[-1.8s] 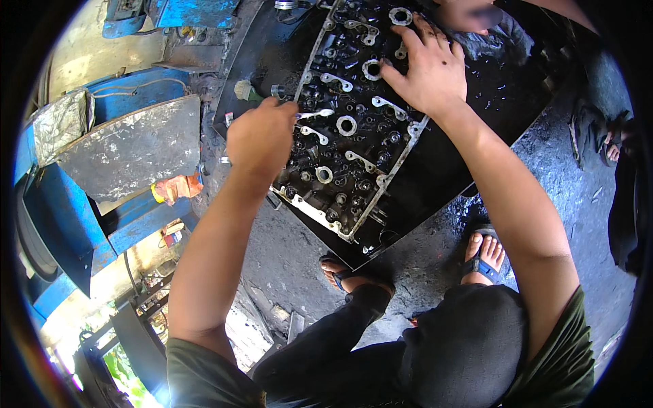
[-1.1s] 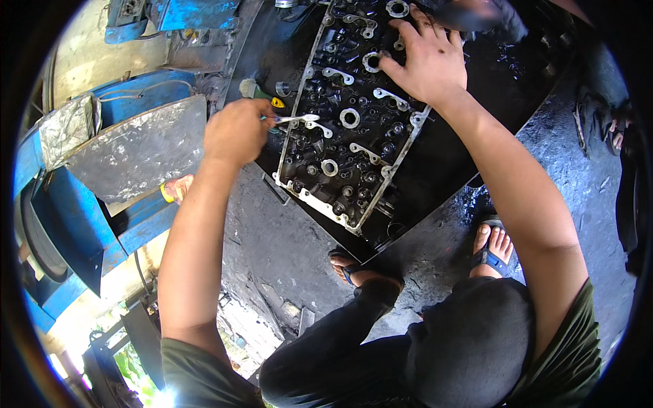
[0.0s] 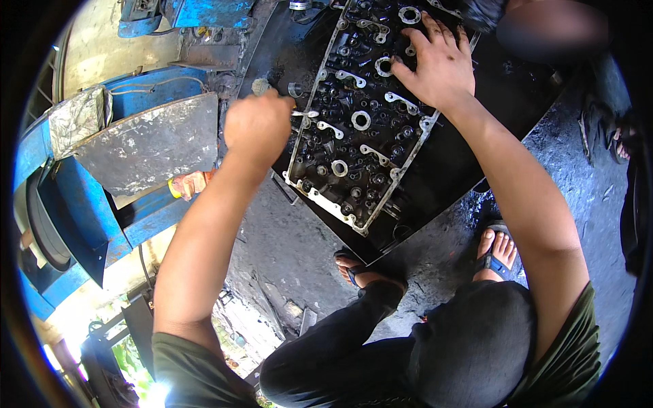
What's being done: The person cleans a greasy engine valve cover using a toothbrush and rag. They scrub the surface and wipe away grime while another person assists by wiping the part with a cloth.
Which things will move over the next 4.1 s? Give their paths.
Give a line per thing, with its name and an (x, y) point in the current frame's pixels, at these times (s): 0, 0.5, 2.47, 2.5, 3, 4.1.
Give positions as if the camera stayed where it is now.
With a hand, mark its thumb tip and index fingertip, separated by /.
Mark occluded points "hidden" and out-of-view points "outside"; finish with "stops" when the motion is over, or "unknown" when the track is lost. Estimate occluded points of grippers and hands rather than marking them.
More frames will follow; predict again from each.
white and purple toothbrush: (296, 113) (287, 119) (291, 104) (291, 103) (316, 86) (455, 178)
left hand: (274, 106)/(279, 103) (272, 125)/(267, 121) (275, 118)/(277, 114) (276, 116)/(277, 111) (298, 92)/(307, 90) (441, 210)/(446, 184)

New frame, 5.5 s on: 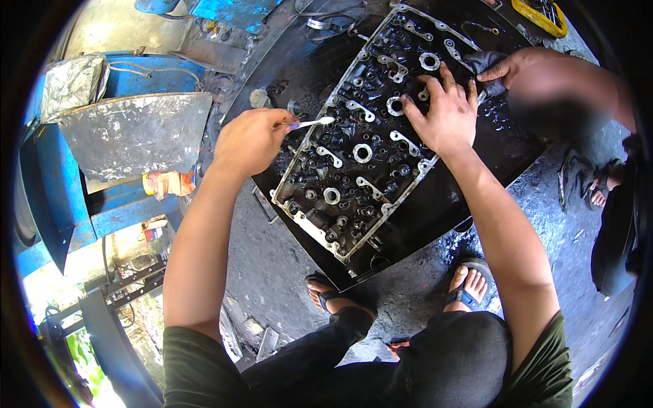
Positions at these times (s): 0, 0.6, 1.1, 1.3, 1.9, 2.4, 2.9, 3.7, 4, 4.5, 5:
white and purple toothbrush: (303, 124) (316, 110) (328, 106) (320, 103) (307, 109) (316, 113) (308, 121) (325, 123) (370, 184) (440, 216) (404, 186)
left hand: (288, 123)/(290, 119) (306, 109)/(303, 108) (312, 105)/(308, 103) (307, 97)/(299, 96) (297, 109)/(287, 107) (306, 114)/(296, 111) (294, 126)/(286, 125) (318, 130)/(312, 129) (342, 202)/(350, 189) (426, 233)/(428, 218) (391, 211)/(399, 192)
right hand: (406, 100)/(423, 77) (405, 100)/(423, 75) (406, 104)/(423, 78) (405, 105)/(423, 78) (406, 105)/(423, 77) (404, 106)/(422, 77) (404, 110)/(423, 77) (419, 144)/(435, 68) (426, 148)/(431, 70) (433, 149)/(432, 68) (438, 148)/(430, 68)

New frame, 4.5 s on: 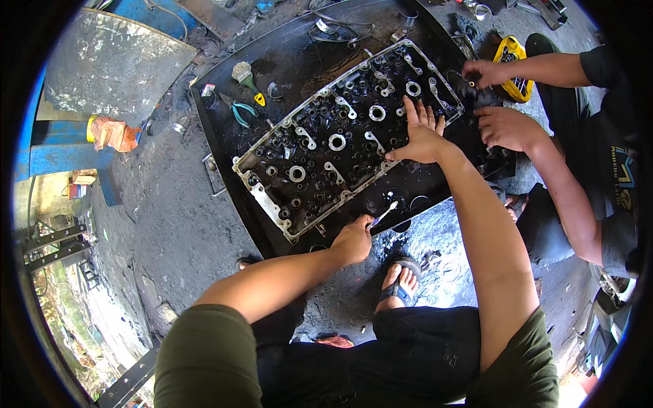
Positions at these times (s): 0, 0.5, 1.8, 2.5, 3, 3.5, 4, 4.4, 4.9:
white and purple toothbrush: (380, 218) (364, 179) (336, 158) (324, 121) (340, 125) (304, 127) (312, 124) (310, 118) (305, 127)
left hand: (365, 231)/(368, 218) (350, 198)/(358, 184) (315, 154)/(321, 155) (325, 119)/(320, 116) (325, 126)/(325, 122) (296, 125)/(291, 124) (303, 120)/(299, 119) (298, 99)/(295, 102) (292, 114)/(293, 115)

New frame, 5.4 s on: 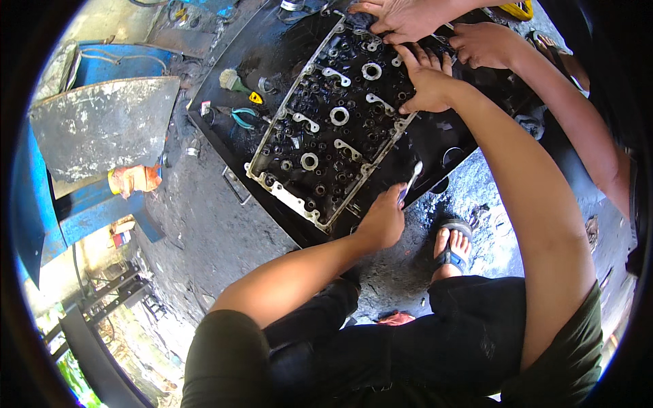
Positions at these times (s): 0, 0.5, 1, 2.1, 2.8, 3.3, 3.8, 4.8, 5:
white and purple toothbrush: (408, 186) (347, 160) (321, 116) (312, 121) (322, 116) (328, 115) (331, 118) hidden hidden
left hand: (398, 206)/(404, 184) (329, 177)/(335, 163) (305, 121)/(304, 122) (309, 131)/(296, 129) (322, 112)/(325, 123) (322, 113)/(326, 126) (331, 122)/(310, 131) (325, 104)/(316, 118) (351, 102)/(324, 127)

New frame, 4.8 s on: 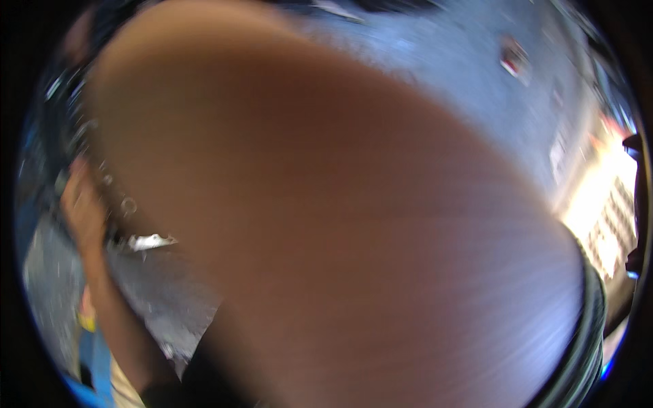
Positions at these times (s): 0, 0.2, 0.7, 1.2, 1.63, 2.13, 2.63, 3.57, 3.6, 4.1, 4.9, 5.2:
white and purple toothbrush: hidden hidden (95, 213) (114, 197) (104, 201) (101, 197) (108, 189) (96, 189) (97, 188) (91, 235) (221, 169) (112, 193)
left hand: (113, 153)/(124, 162) (107, 150)/(118, 182) (63, 200)/(87, 238) (98, 186)/(108, 189) (107, 198)/(103, 192) (105, 194)/(100, 186) (110, 185)/(113, 177) (97, 183)/(99, 180) (92, 183)/(94, 180) (91, 248)/(93, 241) (220, 212)/(212, 183) (110, 213)/(111, 201)
right hand: (161, 102)/(129, 54) (171, 91)/(139, 35) (166, 105)/(129, 45) (171, 100)/(125, 47) unknown

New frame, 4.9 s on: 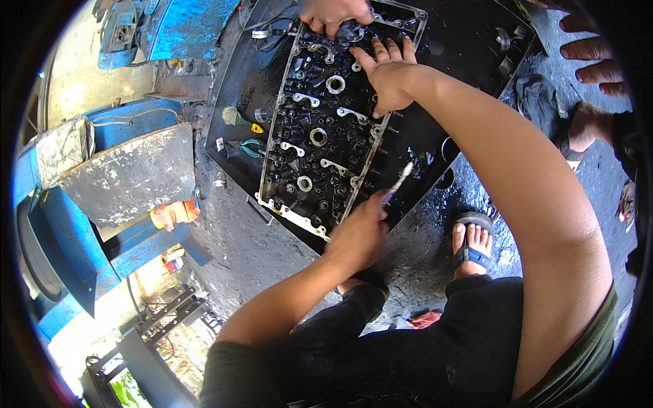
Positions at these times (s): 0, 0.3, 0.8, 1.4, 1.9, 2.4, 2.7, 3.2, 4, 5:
white and purple toothbrush: (393, 190) (309, 154) (319, 137) (313, 130) (317, 130) (313, 135) (292, 149) (330, 262) (294, 238) (322, 85)
left hand: (375, 221)/(380, 196) (300, 166)/(302, 158) (301, 136)/(301, 137) (297, 128)/(297, 132) (300, 133)/(300, 135) (302, 136)/(303, 135) (281, 161)/(281, 155) (320, 274)/(323, 268) (292, 242)/(293, 238) (318, 83)/(303, 85)
right hand: (380, 113)/(354, 48) (378, 113)/(352, 47) (376, 111)/(352, 47) (374, 111)/(351, 46) (375, 112)/(352, 48) (376, 112)/(353, 48) (382, 114)/(359, 48) (377, 108)/(335, 73) (368, 147)/(357, 124) (368, 137)/(386, 71)

